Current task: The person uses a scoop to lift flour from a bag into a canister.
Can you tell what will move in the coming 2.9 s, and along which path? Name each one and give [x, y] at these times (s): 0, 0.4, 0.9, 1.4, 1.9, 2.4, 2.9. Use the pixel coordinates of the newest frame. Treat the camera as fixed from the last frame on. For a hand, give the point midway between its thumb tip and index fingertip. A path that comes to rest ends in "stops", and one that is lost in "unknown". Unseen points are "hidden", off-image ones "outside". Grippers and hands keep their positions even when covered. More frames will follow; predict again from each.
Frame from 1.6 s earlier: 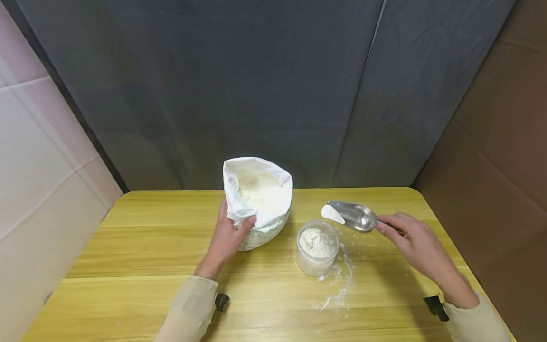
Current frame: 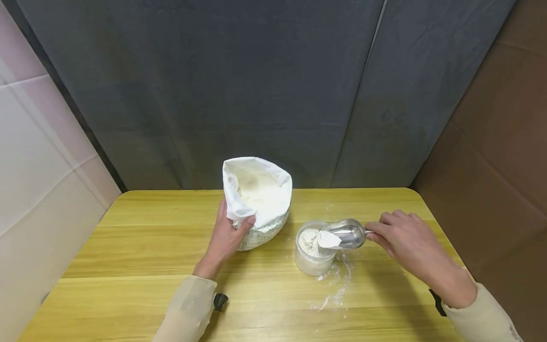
metal flour scoop: [350, 234] [350, 232] [348, 231] [347, 230] [350, 229] [352, 221] [333, 206]
right hand: [354, 235] [354, 232] [354, 234] [353, 232] [357, 231] [357, 226] [340, 213]

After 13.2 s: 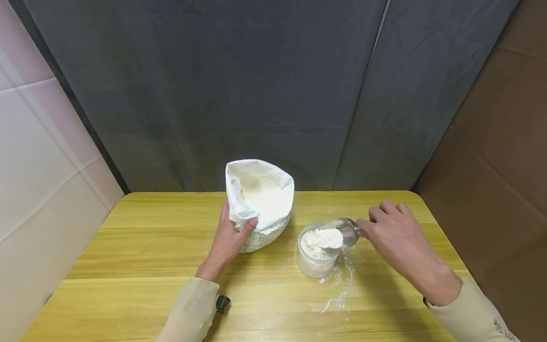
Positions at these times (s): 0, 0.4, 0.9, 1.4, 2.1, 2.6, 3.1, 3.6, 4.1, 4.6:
metal flour scoop: [344, 233] [345, 230] [344, 228] [350, 228] [375, 220] [371, 232] [368, 235] [363, 242] [361, 245] [363, 246]
right hand: [350, 233] [351, 229] [351, 223] [353, 226] [378, 228] [372, 237] [369, 240] [364, 253] [361, 262] [359, 263]

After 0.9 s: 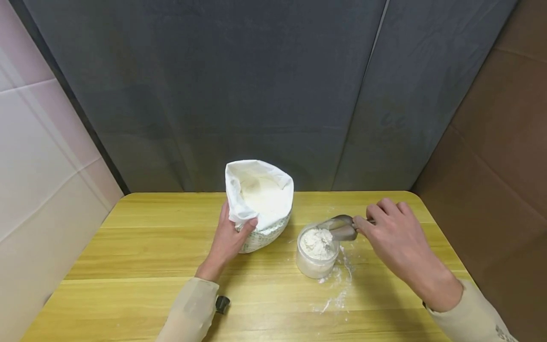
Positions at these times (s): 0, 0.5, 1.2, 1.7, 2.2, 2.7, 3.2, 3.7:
metal flour scoop: [344, 228] [349, 228] [374, 220] [370, 232] [367, 235] [362, 242] [360, 245] [362, 246]
right hand: [351, 223] [352, 226] [377, 228] [372, 238] [368, 240] [363, 253] [361, 262] [359, 263]

